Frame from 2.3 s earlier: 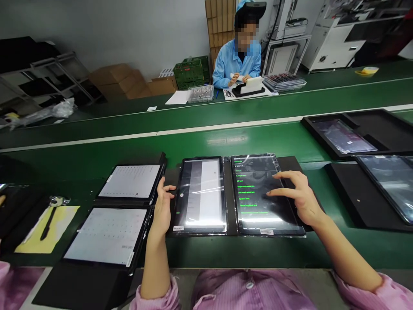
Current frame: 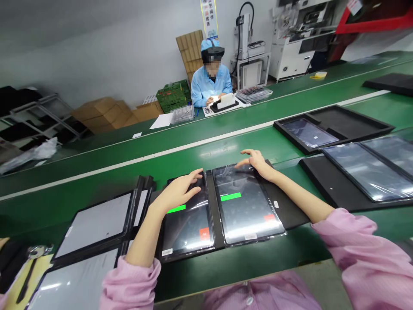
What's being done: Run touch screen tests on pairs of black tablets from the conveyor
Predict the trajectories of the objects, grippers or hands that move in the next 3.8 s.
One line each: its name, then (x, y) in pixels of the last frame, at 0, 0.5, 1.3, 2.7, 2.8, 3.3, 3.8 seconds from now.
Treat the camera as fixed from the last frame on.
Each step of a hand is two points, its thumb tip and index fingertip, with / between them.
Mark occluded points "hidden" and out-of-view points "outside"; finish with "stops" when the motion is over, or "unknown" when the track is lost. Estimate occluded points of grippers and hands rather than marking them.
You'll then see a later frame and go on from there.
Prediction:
left hand: (199, 187)/(204, 171) (196, 185)/(200, 178) (201, 173)/(196, 177) unknown
right hand: (245, 159)/(235, 167) (254, 152)/(238, 161) (236, 153)/(235, 162) (230, 165)/(236, 160) (235, 174)/(236, 162) (256, 180)/(256, 174) (258, 182)/(260, 176)

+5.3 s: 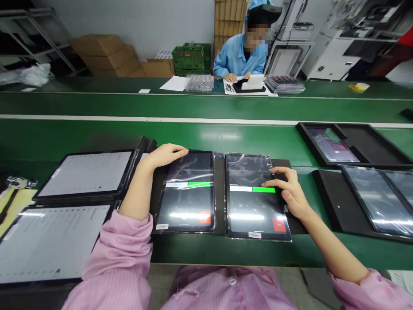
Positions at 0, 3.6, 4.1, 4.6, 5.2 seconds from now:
black foam tray: (220, 195) hidden hidden (219, 212) (218, 211)
black tablet in plastic film: (188, 191) hidden hidden (188, 205) (187, 205)
black tablet in plastic film: (254, 196) hidden hidden (253, 212) (251, 210)

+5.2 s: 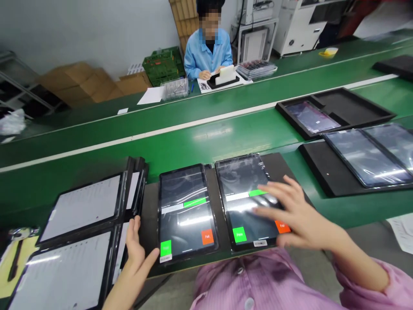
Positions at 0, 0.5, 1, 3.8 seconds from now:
black foam tray: (217, 210) (214, 207) (215, 206) (241, 170)
black tablet in plastic film: (248, 201) (247, 201) (248, 199) (247, 178)
left hand: (152, 241)/(129, 218) (205, 172)/(207, 168) (153, 251)/(148, 217) unknown
right hand: (266, 238)/(250, 205) (258, 172)/(259, 161) (260, 172)/(261, 161) (275, 175)/(280, 159)

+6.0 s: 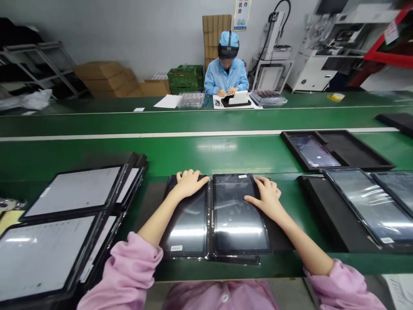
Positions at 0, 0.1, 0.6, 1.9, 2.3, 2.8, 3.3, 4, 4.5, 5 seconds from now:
left hand: (206, 179)/(201, 179) (210, 182)/(201, 180) (190, 188)/(186, 175) (144, 222)/(156, 201) (139, 221)/(158, 201) (141, 220)/(158, 201) (153, 232)/(169, 208) (141, 246)/(166, 223) (145, 233)/(164, 209) (149, 223)/(165, 201)
right hand: (246, 196)/(250, 180) (244, 194)/(250, 180) (261, 198)/(263, 186) (274, 201)/(266, 186) (280, 202)/(271, 188) (220, 241)/(217, 225) (280, 220)/(261, 208) (282, 229)/(260, 210) (252, 230)/(241, 212) (265, 208)/(260, 186)

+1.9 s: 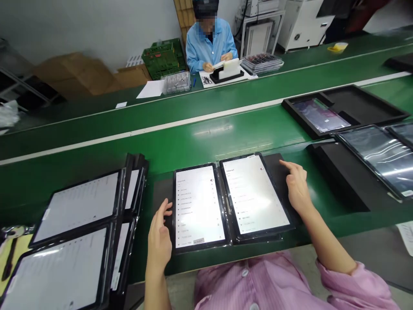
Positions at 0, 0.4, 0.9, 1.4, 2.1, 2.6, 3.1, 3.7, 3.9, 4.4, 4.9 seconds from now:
left hand: (158, 225)/(165, 199) (153, 225)/(167, 199) (155, 224)/(167, 199) (171, 233)/(181, 203) (162, 250)/(181, 219) (162, 236)/(176, 206) (164, 224)/(174, 197) (215, 185)/(217, 163) (213, 182)/(213, 160) (198, 165)/(200, 169) (211, 160)/(203, 166)
right hand: (290, 176)/(277, 162) (297, 176)/(282, 163) (240, 225)/(233, 210) (301, 195)/(276, 185) (302, 203)/(274, 187) (272, 209)/(256, 193) (281, 185)/(271, 164) (257, 159)/(243, 161) (259, 155)/(244, 155) (265, 152)/(245, 157) unknown

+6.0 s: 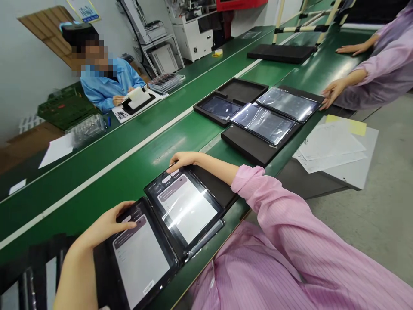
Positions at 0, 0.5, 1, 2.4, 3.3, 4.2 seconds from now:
black tablet in plastic film: (139, 256) (144, 258) (144, 258) (144, 258) (144, 258) (156, 255)
left hand: (142, 219)/(137, 205) (146, 209)/(144, 202) (158, 210)/(150, 200) (121, 281)/(117, 266) (127, 284)/(116, 275) (118, 244)/(121, 229)
right hand: (168, 180)/(173, 173) (194, 178)/(193, 174) (198, 180)/(201, 175) (196, 190)/(196, 184) (200, 175)/(197, 179) (201, 176)/(198, 175)

